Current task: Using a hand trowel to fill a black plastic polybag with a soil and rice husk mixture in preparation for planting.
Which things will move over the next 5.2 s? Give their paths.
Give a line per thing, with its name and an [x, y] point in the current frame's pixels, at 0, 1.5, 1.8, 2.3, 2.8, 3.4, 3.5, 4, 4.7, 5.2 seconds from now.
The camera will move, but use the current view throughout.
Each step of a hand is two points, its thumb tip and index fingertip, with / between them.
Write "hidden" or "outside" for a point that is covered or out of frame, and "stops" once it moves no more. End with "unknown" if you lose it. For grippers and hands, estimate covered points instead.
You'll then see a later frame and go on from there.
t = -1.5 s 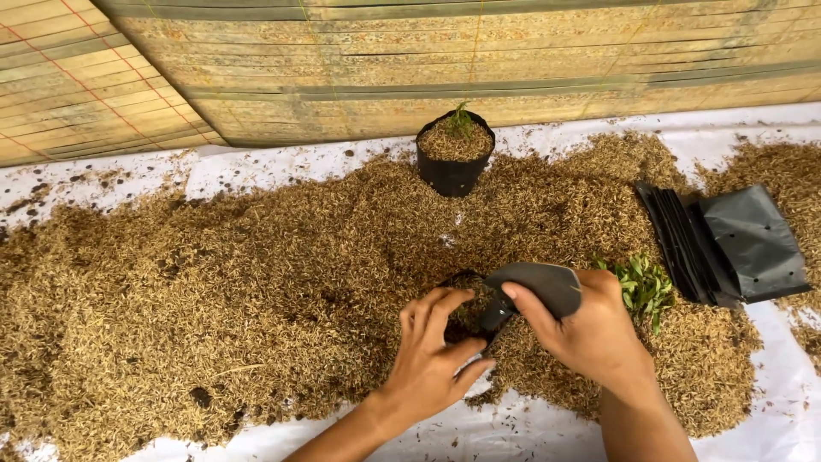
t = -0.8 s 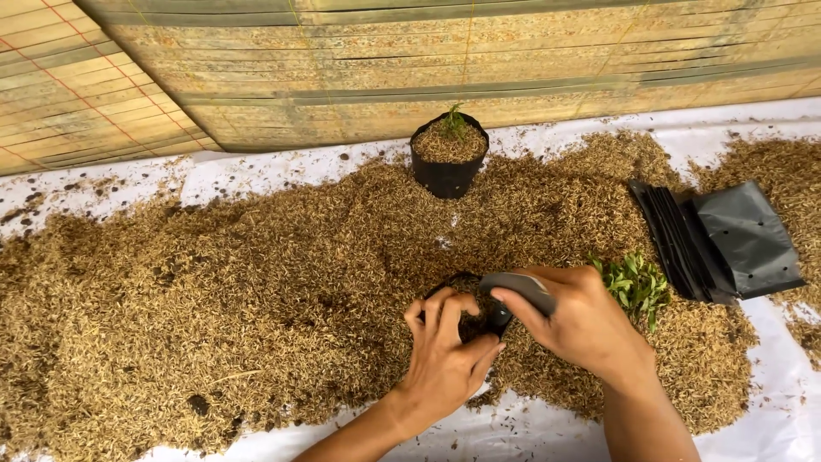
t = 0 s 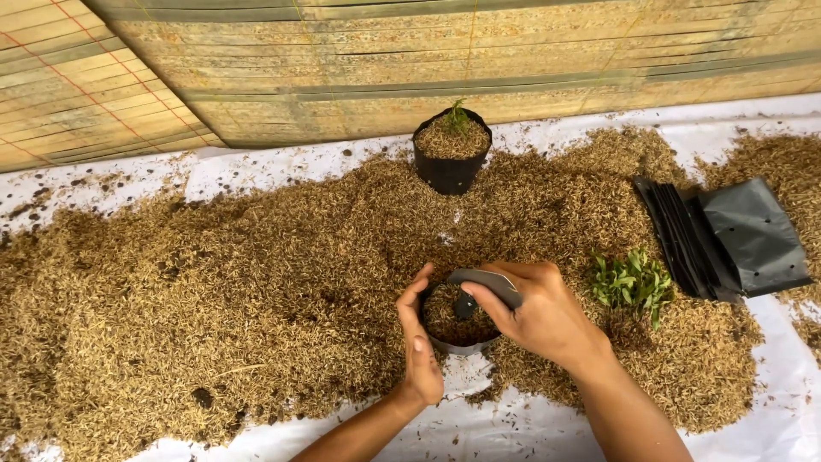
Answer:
dark grey hand trowel: [484, 287] [480, 285] [491, 279] [506, 266] [521, 269] [505, 273] [507, 276] [458, 275] [453, 219] [442, 221]
left hand: [420, 341]/[426, 283] [416, 242]/[480, 263] [457, 278]/[476, 273] [465, 272]/[482, 272] [484, 281]/[499, 276] [486, 285]/[494, 281] [485, 287]/[496, 279] [423, 284]/[433, 275] [384, 257]/[381, 247] [379, 248]/[378, 249]
right hand: [466, 291]/[469, 269] [461, 284]/[474, 303] [476, 277]/[483, 292] [485, 262]/[498, 275] [496, 264]/[515, 266] [490, 280]/[506, 291] [491, 278]/[507, 293] [452, 293]/[446, 295] [469, 221]/[477, 216] [450, 213]/[458, 221]

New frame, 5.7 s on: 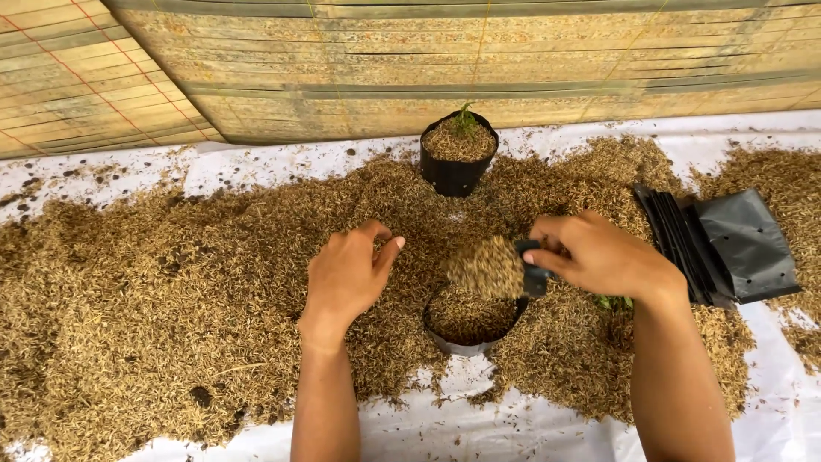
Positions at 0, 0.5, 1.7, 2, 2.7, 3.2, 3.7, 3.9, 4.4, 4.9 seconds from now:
dark grey hand trowel: [511, 267] [500, 306] [485, 212] [435, 228] [499, 238] [567, 204] [523, 263] [532, 272] [520, 285] [507, 296]
left hand: [401, 246]/[392, 245] [404, 248]/[397, 246] [407, 250]/[400, 248] [406, 249]/[399, 248] [404, 249]/[400, 253] [443, 292]/[441, 277] [445, 287]/[444, 296] [442, 289]/[439, 301] [440, 287]/[441, 294] [443, 286]/[437, 303]
right hand: [542, 264]/[534, 257] [518, 299]/[512, 289] [516, 210]/[516, 204] [444, 231]/[446, 223] [519, 238]/[519, 229] [550, 231]/[535, 230] [496, 275]/[490, 271] [507, 279]/[501, 277] [499, 292]/[491, 290] [492, 295]/[478, 293]

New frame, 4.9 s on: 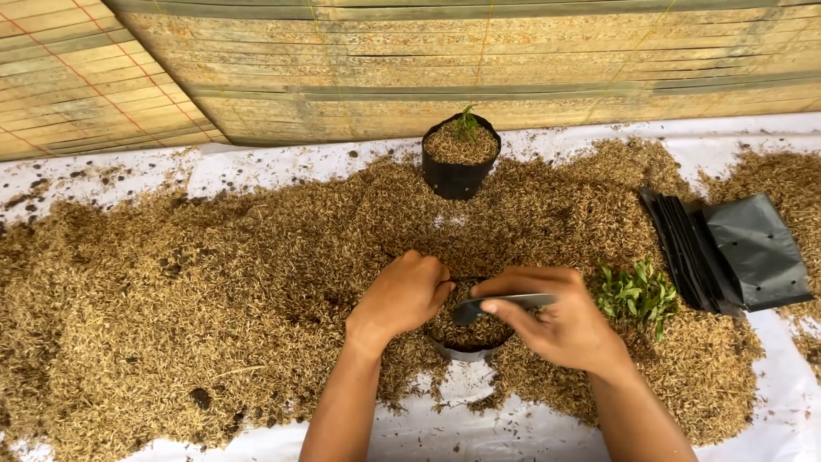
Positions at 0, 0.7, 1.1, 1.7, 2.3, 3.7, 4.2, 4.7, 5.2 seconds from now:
dark grey hand trowel: [504, 303] [518, 283] [525, 294] [496, 288] [492, 286] [484, 293] [489, 282] [511, 275] [533, 279]
left hand: [441, 290]/[436, 307] [439, 289]/[443, 300] [449, 290]/[450, 286] [445, 288]/[442, 301] [445, 287]/[446, 299] [436, 288]/[446, 293] [448, 288]/[464, 286] [469, 281]/[490, 275] [491, 289]/[510, 287]
right hand: [489, 302]/[475, 299] [502, 287]/[489, 285] [509, 301]/[495, 298] [486, 295]/[473, 294] [483, 293]/[470, 290] [477, 296]/[469, 297] [478, 285]/[471, 285] [500, 276]/[495, 277] [524, 283]/[519, 284]

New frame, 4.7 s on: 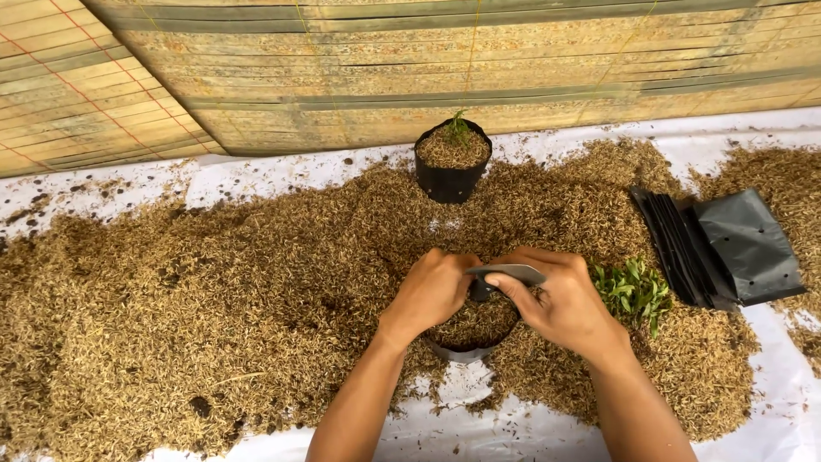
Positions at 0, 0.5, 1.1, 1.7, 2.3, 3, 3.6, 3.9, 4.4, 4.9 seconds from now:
dark grey hand trowel: [502, 276] [522, 279] [542, 290] [536, 306] [505, 301] [484, 304] [492, 277] [514, 273] [463, 293] [467, 292]
left hand: [462, 283]/[482, 277] [484, 291]/[503, 288] [504, 352]/[495, 330] [458, 371]/[452, 348] [454, 370]/[447, 337] [395, 315]/[435, 270] [403, 310]/[447, 273] [393, 296]/[448, 267] [397, 299]/[457, 270] [394, 287]/[453, 265]
right hand: [490, 277]/[486, 278] [514, 283]/[509, 284] [527, 298]/[517, 285] [512, 311]/[502, 297] [489, 308]/[480, 292] [475, 310]/[469, 296] [482, 286]/[473, 266] [506, 283]/[498, 280] [451, 301]/[446, 298] [459, 290]/[456, 293]

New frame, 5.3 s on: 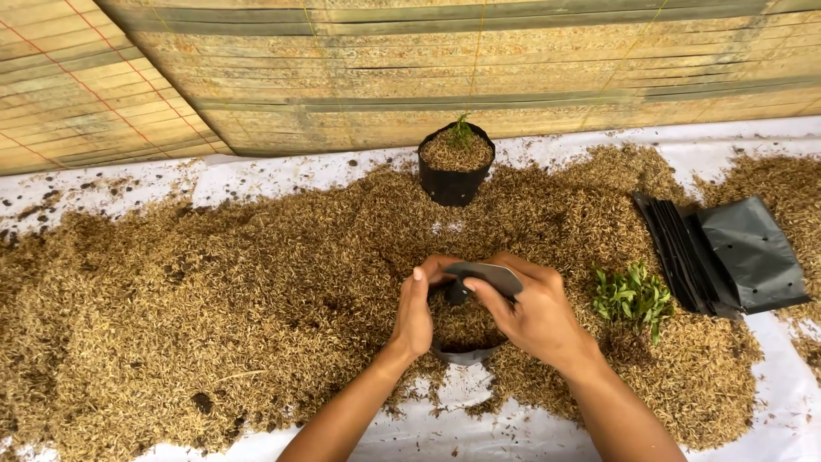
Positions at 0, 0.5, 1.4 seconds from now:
dark grey hand trowel: [481, 278] [508, 266] [523, 278]
left hand: [414, 269]/[468, 269] [449, 266]/[483, 279] [496, 292]/[499, 302]
right hand: [472, 284]/[469, 285] [496, 272]/[496, 269] [516, 283]/[508, 268]

